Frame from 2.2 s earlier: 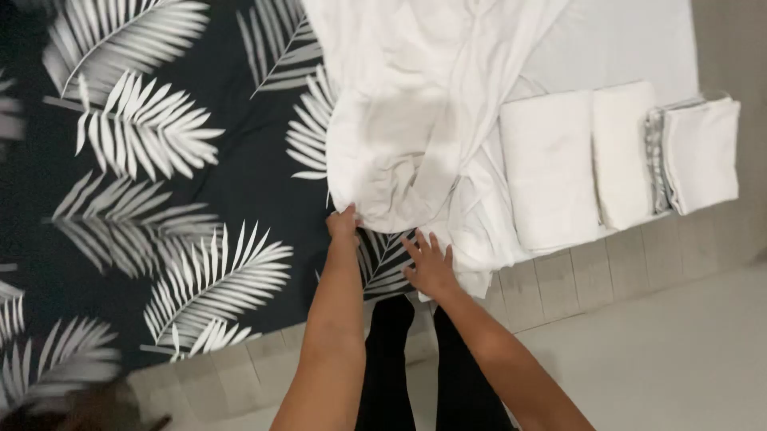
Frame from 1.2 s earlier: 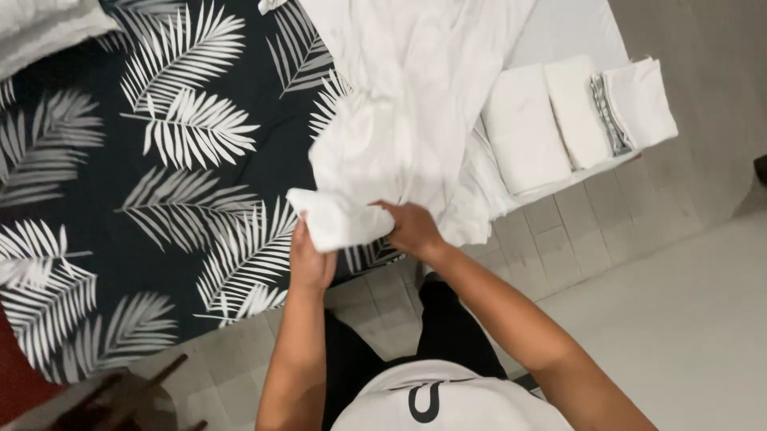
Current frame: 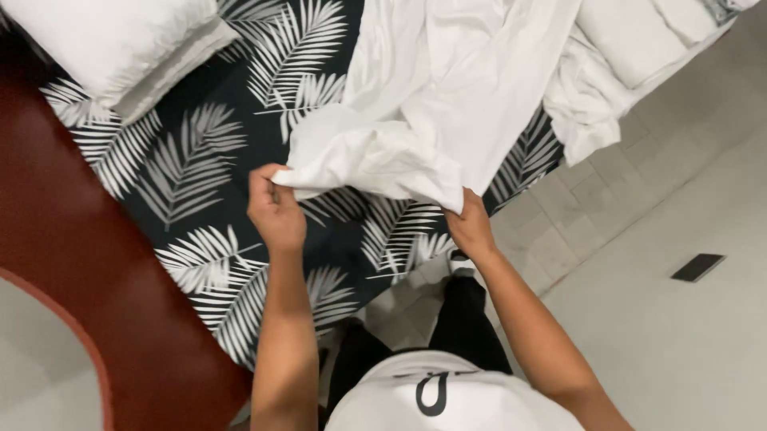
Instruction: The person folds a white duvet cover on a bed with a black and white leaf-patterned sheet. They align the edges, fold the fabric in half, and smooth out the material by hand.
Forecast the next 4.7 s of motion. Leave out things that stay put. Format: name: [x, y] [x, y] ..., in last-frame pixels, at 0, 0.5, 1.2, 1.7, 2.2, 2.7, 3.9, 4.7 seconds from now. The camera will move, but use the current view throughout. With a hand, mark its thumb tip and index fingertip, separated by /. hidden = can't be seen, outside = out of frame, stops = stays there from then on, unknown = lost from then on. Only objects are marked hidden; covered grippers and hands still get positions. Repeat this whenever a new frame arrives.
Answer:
white duvet cover: [437, 96] [435, 91] [445, 107] [377, 141] [372, 136] [366, 128] [415, 125] [367, 145]
left hand: [281, 172]/[282, 173] [321, 210]/[324, 199] [392, 165]/[401, 151] [272, 239]/[274, 231] [355, 212]/[356, 197] [381, 212]/[381, 209] [409, 226]/[410, 210] [398, 206]/[377, 172]
right hand: [443, 207]/[441, 196] [392, 242]/[410, 197] [430, 248]/[422, 239] [420, 247]/[418, 238] [403, 250]/[401, 239] [442, 237]/[442, 221] [422, 223]/[410, 205] [386, 202]/[389, 185]

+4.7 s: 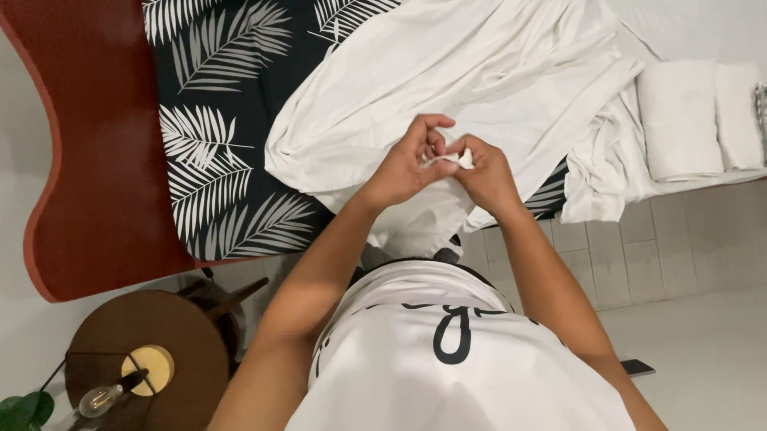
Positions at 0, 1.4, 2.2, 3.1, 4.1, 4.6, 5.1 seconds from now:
white duvet cover: [449, 102] [485, 127] [489, 121] [468, 125] [489, 131] [482, 116] [503, 117]
left hand: [455, 169]/[452, 129] [416, 202]/[410, 178] [475, 186]/[456, 183] [290, 171]/[292, 172] [364, 183]/[348, 175] [423, 172]/[413, 159] [428, 142]/[434, 131]
right hand: [438, 167]/[445, 154] [556, 162]/[554, 164] [468, 194]/[471, 195] [649, 158]/[657, 177] [676, 156]/[669, 169] [479, 169]/[498, 125] [523, 177]/[521, 182]

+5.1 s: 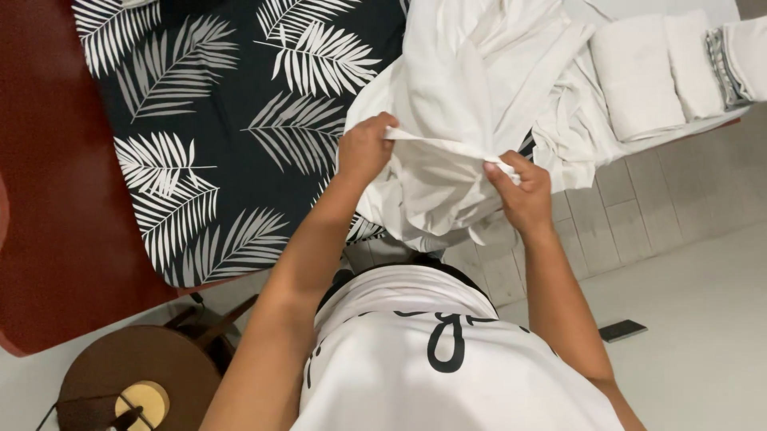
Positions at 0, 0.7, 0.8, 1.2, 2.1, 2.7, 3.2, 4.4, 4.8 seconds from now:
white duvet cover: [461, 108] [455, 114] [446, 109] [399, 104] [456, 98] [446, 97] [449, 104] [439, 103] [420, 112]
left hand: [391, 140]/[395, 128] [325, 157]/[326, 150] [292, 161]/[295, 155] [122, 202]/[125, 190] [410, 154]/[439, 148] [411, 130]/[435, 121] [402, 124]/[417, 115] [430, 146]/[415, 131] [411, 155]/[408, 149]
right hand: [488, 167]/[487, 172] [552, 137]/[550, 143] [542, 139]/[540, 147] [404, 187]/[403, 179] [451, 170]/[451, 174] [465, 109]/[472, 126] [454, 168]/[466, 157] [439, 153]/[438, 139] [436, 146]/[440, 135]

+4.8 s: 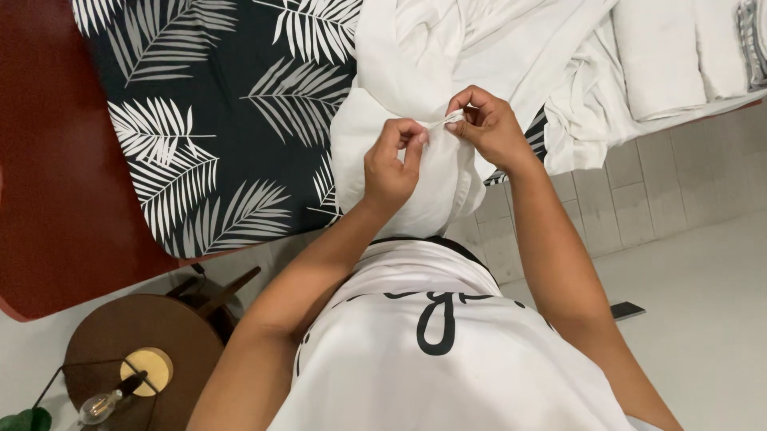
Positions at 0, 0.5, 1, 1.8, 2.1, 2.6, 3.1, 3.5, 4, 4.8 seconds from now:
white duvet cover: [431, 90] [434, 95] [431, 91] [432, 78] [439, 78] [462, 94] [462, 104] [448, 105] [458, 82] [465, 89]
left hand: [420, 136]/[417, 130] [427, 159]/[418, 145] [403, 162]/[406, 149] [415, 124]/[411, 118] [418, 158]/[414, 160] [352, 117]/[353, 101] [173, 140]/[192, 135] [302, 87]/[314, 74] [472, 143]/[476, 133] [412, 153]/[417, 136]
right hand: [446, 127]/[452, 116] [469, 113]/[479, 103] [479, 101]/[491, 93] [424, 130]/[428, 133] [457, 115]/[455, 113] [571, 70]/[570, 68] [744, 64]/[734, 72] [518, 101]/[518, 99] [500, 125]/[505, 125] [533, 107]/[538, 109]

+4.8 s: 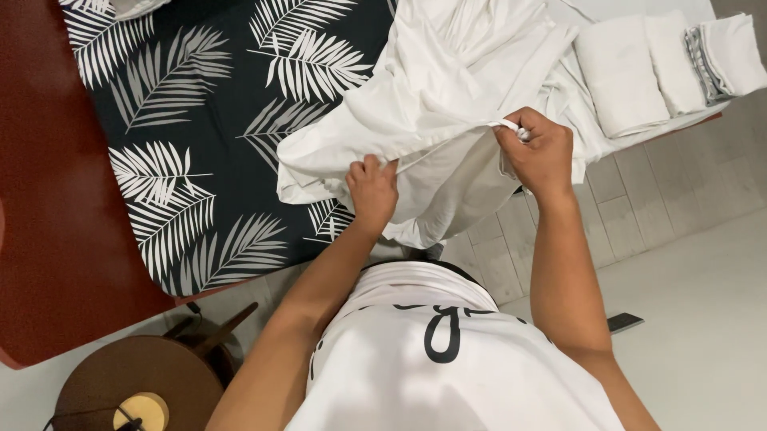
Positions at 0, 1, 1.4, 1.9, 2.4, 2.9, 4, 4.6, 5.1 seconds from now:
white duvet cover: [437, 114] [418, 124] [416, 124] [414, 120] [416, 122] [416, 120] [420, 121] [429, 120] [415, 127]
left hand: [394, 176]/[398, 159] [339, 139]/[336, 126] [348, 149]/[334, 144] [417, 166]/[415, 160] [353, 164]/[371, 153] [413, 196]/[427, 179] [396, 216]/[402, 202] [333, 181]/[329, 176] [369, 237]/[359, 233]
right hand: [499, 126]/[504, 127] [513, 119]/[505, 120] [515, 137]/[522, 133] [420, 177]/[424, 172] [443, 166]/[441, 164] [449, 177]/[451, 173] [487, 158]/[485, 153] [482, 166]/[485, 166] [483, 151]/[481, 150]

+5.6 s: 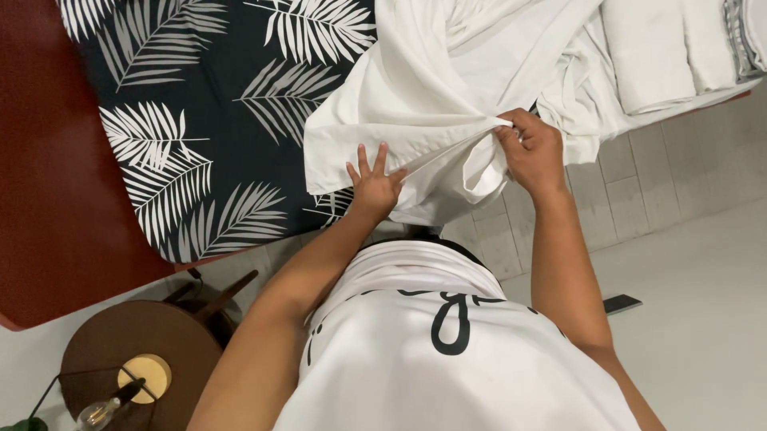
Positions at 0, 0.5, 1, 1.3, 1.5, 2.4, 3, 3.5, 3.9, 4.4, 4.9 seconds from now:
white duvet cover: [437, 102] [446, 100] [440, 99] [440, 95] [443, 97] [445, 98] [443, 100] [453, 105] [461, 115] [462, 120] [449, 124]
left hand: [401, 185]/[405, 171] [347, 148]/[347, 138] [386, 137]/[383, 129] [414, 156]/[421, 140] [392, 148]/[393, 136] [432, 162]/[438, 154] [414, 201]/[422, 181] [364, 188]/[357, 178] [326, 157]/[318, 151] [319, 130]/[313, 106] [307, 128]/[305, 126]
right hand: [498, 126]/[497, 122] [519, 127]/[518, 125] [485, 128]/[480, 118] [450, 152]/[453, 151] [460, 153]/[462, 151] [479, 151]/[480, 151] [500, 138]/[499, 136] [564, 114]/[563, 116] [629, 110]/[622, 124] [619, 151]/[608, 162] [573, 177]/[566, 174]

